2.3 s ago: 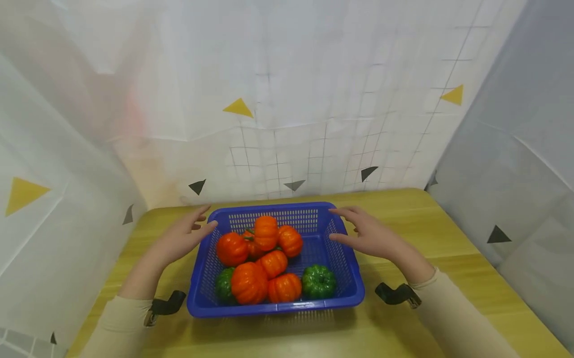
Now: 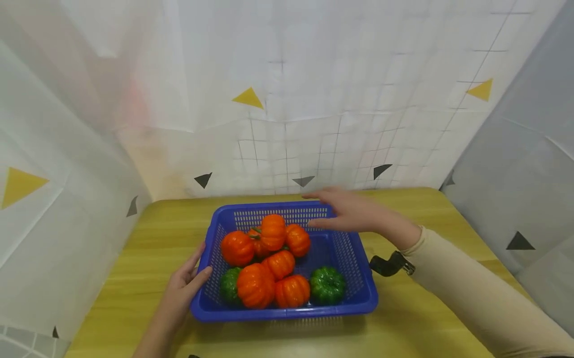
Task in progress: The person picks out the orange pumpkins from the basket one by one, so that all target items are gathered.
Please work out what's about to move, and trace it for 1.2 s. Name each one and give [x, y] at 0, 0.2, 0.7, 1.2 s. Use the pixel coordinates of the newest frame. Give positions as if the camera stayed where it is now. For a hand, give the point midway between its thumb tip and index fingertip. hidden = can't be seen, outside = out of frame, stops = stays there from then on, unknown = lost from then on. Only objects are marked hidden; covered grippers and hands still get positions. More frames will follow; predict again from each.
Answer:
right hand: [312, 211] [293, 214] [269, 231] [274, 226]

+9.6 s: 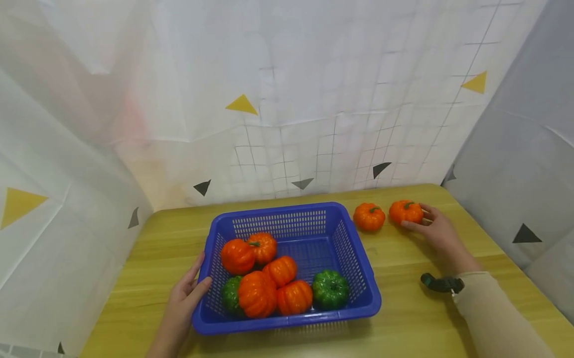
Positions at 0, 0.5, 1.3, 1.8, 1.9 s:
right hand: [418, 212] [414, 213] [413, 186] [349, 186] [338, 189]

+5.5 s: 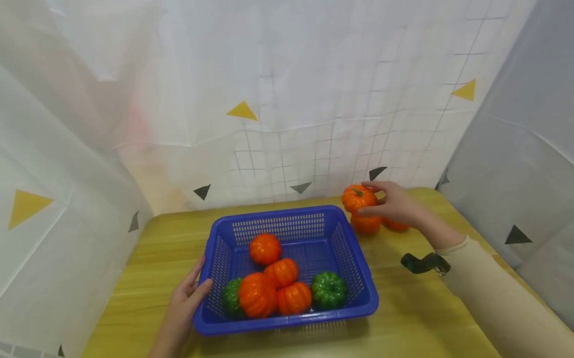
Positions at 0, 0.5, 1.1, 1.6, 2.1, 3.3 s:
small orange pumpkin: [359, 200] [405, 192] [435, 201] [430, 212] [429, 213] [427, 218]
right hand: [366, 198] [413, 190] [442, 199] [438, 207] [438, 209] [387, 179]

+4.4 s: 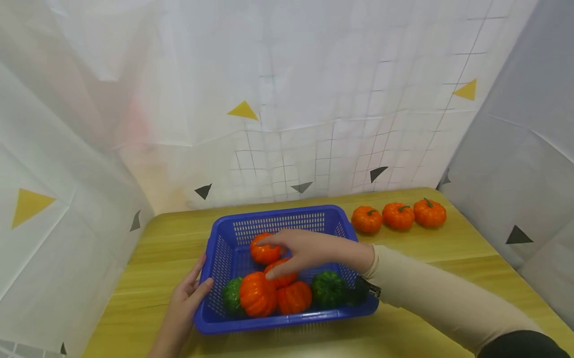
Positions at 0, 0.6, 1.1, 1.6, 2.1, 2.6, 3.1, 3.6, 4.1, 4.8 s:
small orange pumpkin: [257, 295] [257, 295] [257, 295] [267, 277] [294, 247] [337, 233] [379, 233] [384, 242] [382, 251] [381, 252]
right hand: [268, 261] [248, 293] [252, 295] [266, 276] [299, 244] [346, 229] [389, 231] [396, 242] [393, 251] [404, 247]

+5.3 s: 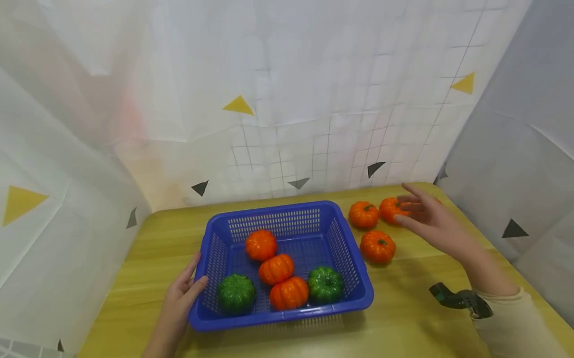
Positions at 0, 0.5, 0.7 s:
right hand: [403, 201] [331, 191] [307, 198]

